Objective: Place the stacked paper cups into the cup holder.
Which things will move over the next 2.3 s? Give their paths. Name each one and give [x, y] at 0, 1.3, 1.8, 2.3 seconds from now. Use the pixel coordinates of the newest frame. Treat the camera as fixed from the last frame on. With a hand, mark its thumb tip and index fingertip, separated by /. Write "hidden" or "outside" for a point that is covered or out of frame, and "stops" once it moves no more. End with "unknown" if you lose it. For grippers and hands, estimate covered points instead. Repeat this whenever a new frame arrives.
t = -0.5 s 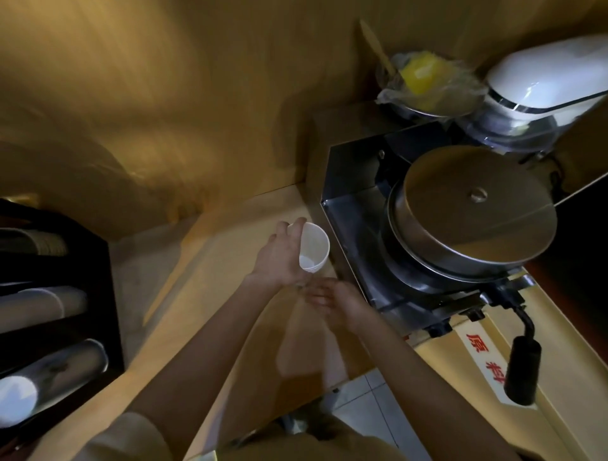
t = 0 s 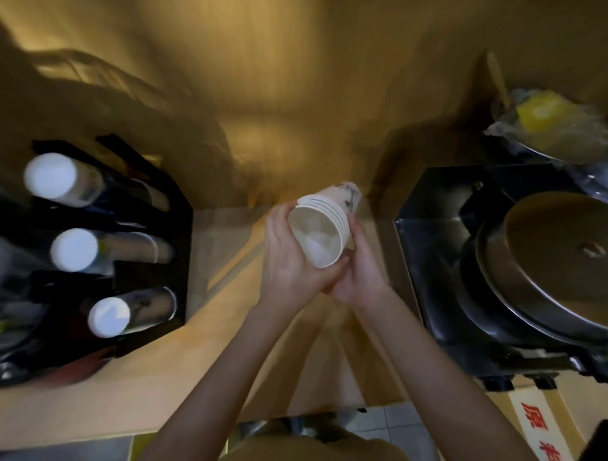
stack of white paper cups: [325, 223] [15, 336] [94, 318] [123, 310]
left hand: [351, 260]/[295, 202] outside [90, 322]/[75, 298] [128, 308]/[119, 289]
right hand: [343, 215]/[304, 233] [85, 352]/[66, 288] [119, 319]/[123, 291] [139, 303]/[139, 300]

